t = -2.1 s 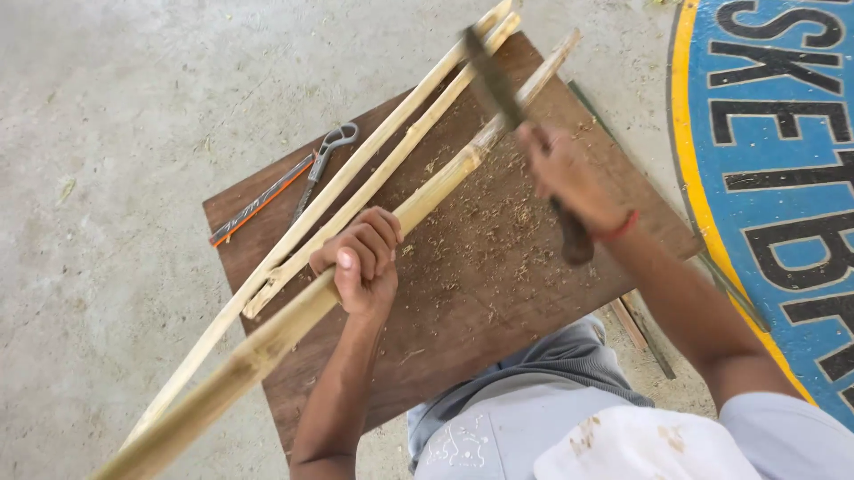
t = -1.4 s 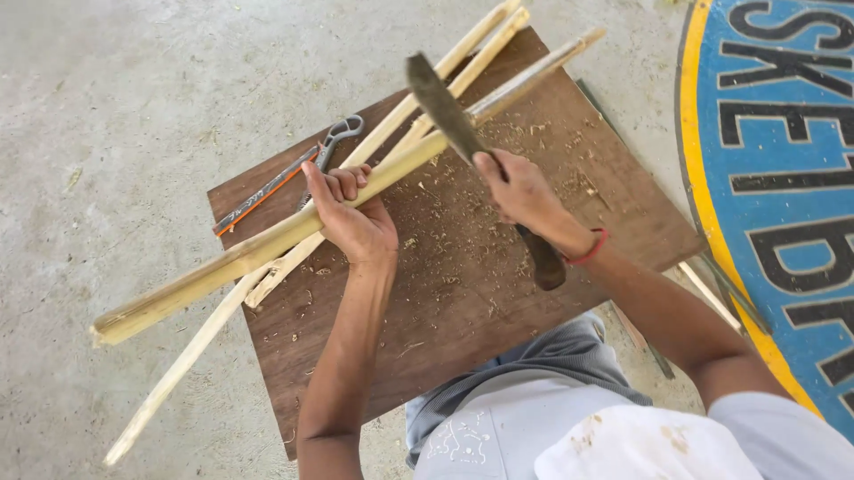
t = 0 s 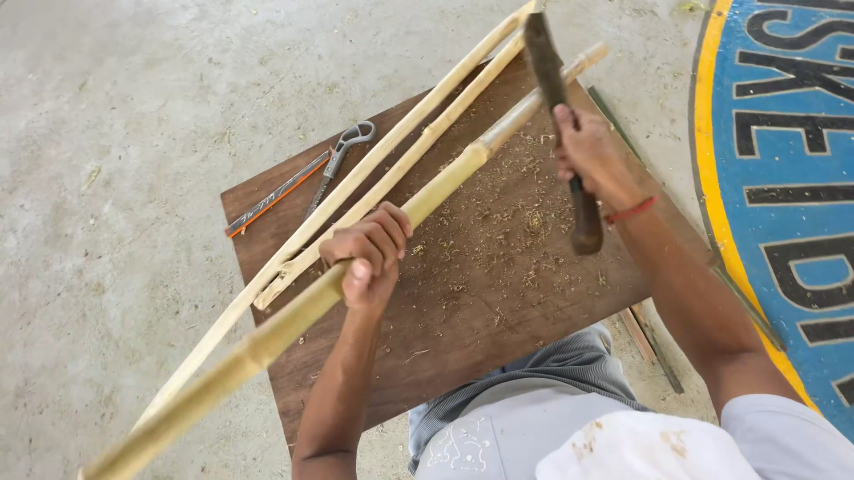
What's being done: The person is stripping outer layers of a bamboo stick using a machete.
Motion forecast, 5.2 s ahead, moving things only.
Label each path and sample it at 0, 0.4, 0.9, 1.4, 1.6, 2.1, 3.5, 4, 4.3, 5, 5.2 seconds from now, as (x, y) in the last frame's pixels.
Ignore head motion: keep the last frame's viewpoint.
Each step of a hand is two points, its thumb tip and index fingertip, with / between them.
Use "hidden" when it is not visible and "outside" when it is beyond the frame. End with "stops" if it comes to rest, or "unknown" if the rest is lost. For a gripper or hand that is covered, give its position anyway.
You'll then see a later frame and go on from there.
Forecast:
greenish bamboo stick: (374, 240) (420, 254) (429, 256) (417, 252) (409, 257) (421, 257) (453, 273) (454, 270) stops
machete with dark handle: (564, 127) (566, 109) (532, 113) (560, 102) (524, 154) (521, 155) (590, 108) (584, 125) (571, 119) (570, 157) (550, 175)
left hand: (368, 266)/(380, 274) (449, 272)/(433, 280) (448, 275)/(439, 289) (424, 260)/(432, 270) (428, 246)/(430, 265) (445, 271)/(428, 284) (479, 307)/(456, 311) (479, 303)/(461, 309) (481, 304)/(462, 310) (483, 315)/(474, 306) (468, 332)/(467, 321)
right hand: (554, 109)/(551, 136) (560, 105)/(560, 118) (524, 108)/(543, 122) (558, 95)/(573, 115) (522, 149)/(544, 164) (524, 154)/(546, 170) (579, 109)/(595, 128) (572, 123)/(593, 137) (557, 134)/(574, 144) (576, 150)/(588, 149) (548, 182)/(549, 175)

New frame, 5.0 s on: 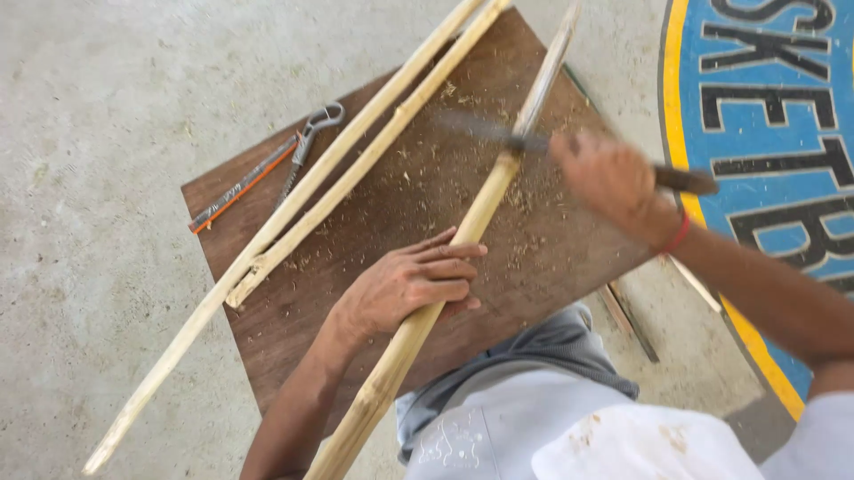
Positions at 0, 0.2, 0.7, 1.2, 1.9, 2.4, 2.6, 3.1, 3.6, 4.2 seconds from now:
greenish bamboo stick: (451, 261) (448, 261) (336, 255) (384, 254) (379, 250) (387, 251) (384, 248) (378, 247) (368, 245) (332, 240)
machete with dark handle: (563, 149) (543, 168) (571, 84) (561, 94) (539, 148) (531, 151) (574, 107) (584, 121) (599, 112) (594, 131)
left hand: (473, 311)/(463, 301) (457, 328)/(456, 317) (281, 284)/(324, 266) (404, 239)/(414, 255) (392, 223)/(409, 252) (401, 224)/(420, 250) (392, 225)/(410, 253) (373, 230)/(387, 264) (354, 236)/(370, 265) (316, 214)/(337, 244)
right hand: (569, 143)/(581, 142) (541, 175)/(541, 168) (559, 77)/(569, 93) (553, 94)/(563, 106) (536, 142)/(553, 156) (526, 153)/(544, 165) (566, 110)/(578, 130) (565, 109)/(567, 128) (591, 92)/(593, 118) (585, 104)/(588, 131)

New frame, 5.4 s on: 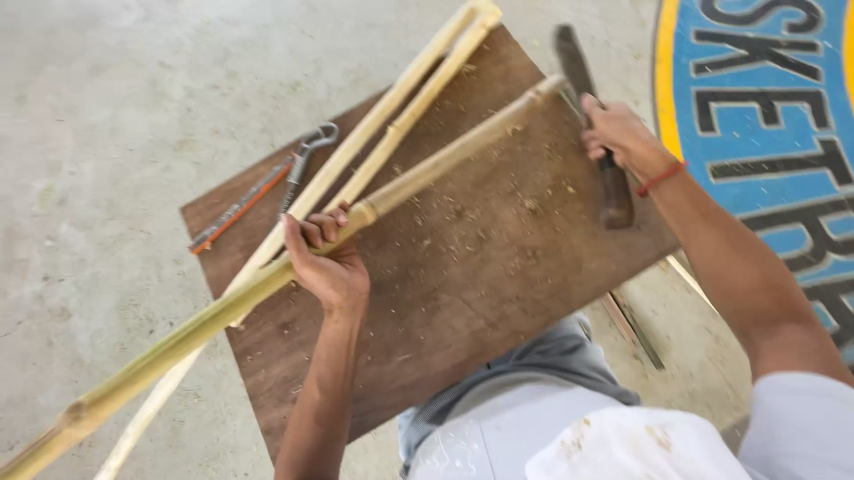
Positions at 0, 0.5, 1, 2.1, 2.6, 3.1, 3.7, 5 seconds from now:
greenish bamboo stick: (307, 256) (321, 257) (303, 257) (332, 269) (344, 266) (345, 268) (339, 270) (360, 278)
machete with dark handle: (594, 123) (535, 146) (540, 150) (574, 108) (587, 111) (582, 121) (601, 110) (606, 82)
left hand: (285, 225)/(315, 249) (306, 230)/(338, 244) (268, 229)/(306, 247) (283, 262)/(320, 291) (278, 271)/(319, 299) (285, 265)/(325, 294) (280, 263)/(318, 291) (291, 292)/(329, 304)
right hand: (581, 107)/(585, 133) (528, 149)/(542, 159) (547, 144)/(553, 140) (571, 109)/(581, 117) (588, 114)/(592, 111) (587, 116)/(586, 112) (588, 107)/(594, 100) (596, 72)/(608, 80)

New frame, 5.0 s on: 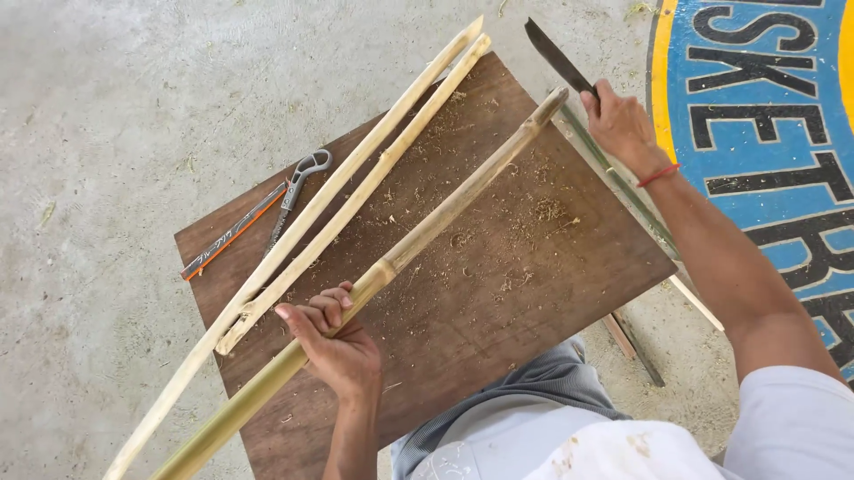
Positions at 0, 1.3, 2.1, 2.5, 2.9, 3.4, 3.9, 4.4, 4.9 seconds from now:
greenish bamboo stick: (350, 300) (413, 307) (423, 298) (424, 294) (425, 288) (418, 301) (427, 295) (428, 272) (418, 278)
machete with dark handle: (596, 100) (599, 98) (588, 116) (610, 121) (579, 132) (608, 93) (577, 123) (578, 77) (569, 118)
left hand: (280, 316)/(319, 327) (389, 334)/(406, 351) (403, 328)/(416, 346) (379, 356)/(396, 372) (400, 340)/(417, 355) (397, 350)/(415, 360) (413, 342)/(421, 356) (410, 324)/(420, 340) (378, 320)/(402, 339)
right hand: (586, 91)/(598, 98) (583, 92)/(594, 103) (571, 110)/(590, 123) (582, 108)/(600, 116) (563, 127)/(582, 135) (584, 83)/(603, 99) (552, 118)/(573, 124) (561, 71)/(580, 84) (546, 113)/(566, 118)

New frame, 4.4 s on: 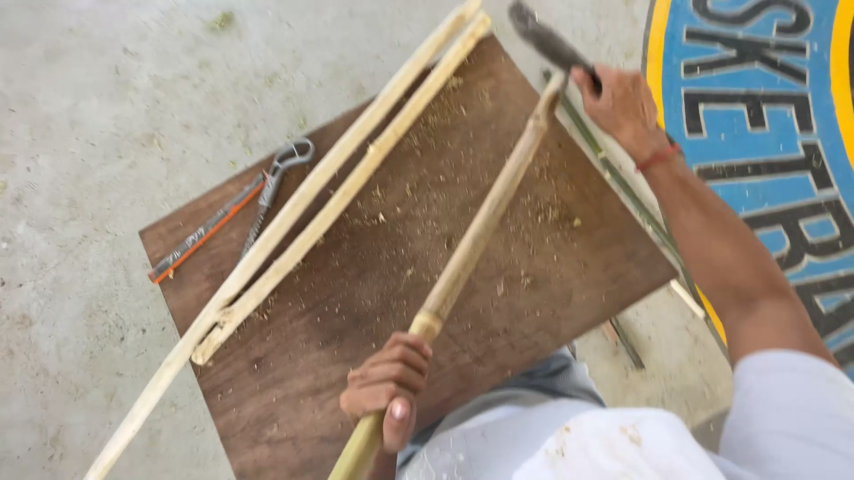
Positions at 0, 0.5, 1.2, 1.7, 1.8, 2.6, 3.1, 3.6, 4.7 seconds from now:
greenish bamboo stick: (424, 325) (412, 324) (322, 357) (347, 343) (346, 339) (331, 328) (333, 341) (312, 337) (293, 365)
machete with dark handle: (591, 80) (581, 131) (539, 108) (493, 196) (477, 222) (480, 202) (514, 157) (478, 182) (557, 101)
left hand: (405, 397)/(415, 403) (366, 379)/(393, 391) (300, 322)/(346, 340) (344, 290)/(387, 311) (358, 272)/(398, 287) (333, 278)/(368, 289) (347, 282)/(381, 297) (275, 337)/(324, 322) (282, 325)/(333, 328)
right hand: (573, 73)/(592, 87) (556, 125)/(577, 129) (529, 102)/(543, 116) (478, 202)/(505, 208) (466, 227)/(493, 230) (472, 211)/(494, 212) (500, 155)/(521, 165) (463, 189)/(474, 187) (551, 97)/(560, 121)

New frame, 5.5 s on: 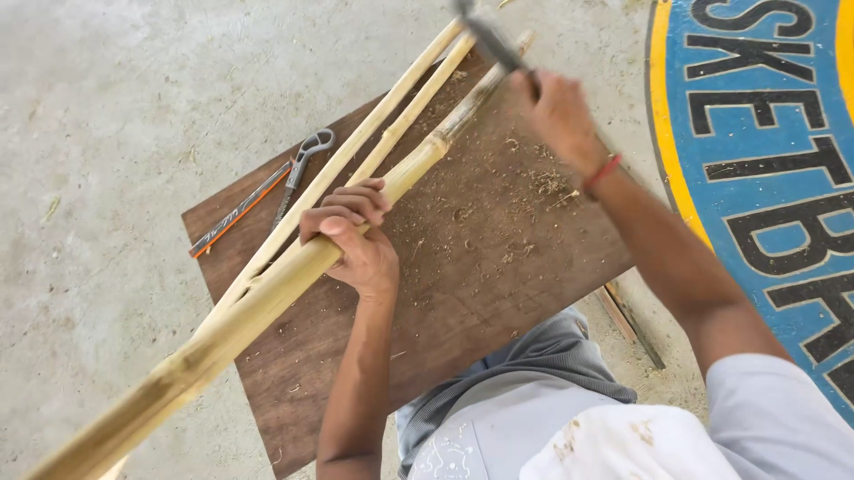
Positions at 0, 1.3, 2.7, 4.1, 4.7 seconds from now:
greenish bamboo stick: (327, 244) (325, 215) (317, 255) (401, 259) (415, 256)
machete with dark handle: (527, 80) (494, 128) (561, 82) (575, 78) (502, 152)
left hand: (334, 229)/(351, 219) (349, 166)/(372, 175) (324, 231)/(332, 230) (431, 226)/(433, 236) (424, 229)/(437, 249)
right hand: (515, 75)/(521, 89) (481, 128)/(495, 141) (552, 70)/(563, 86) (564, 73)/(577, 84) (494, 153)/(508, 152)

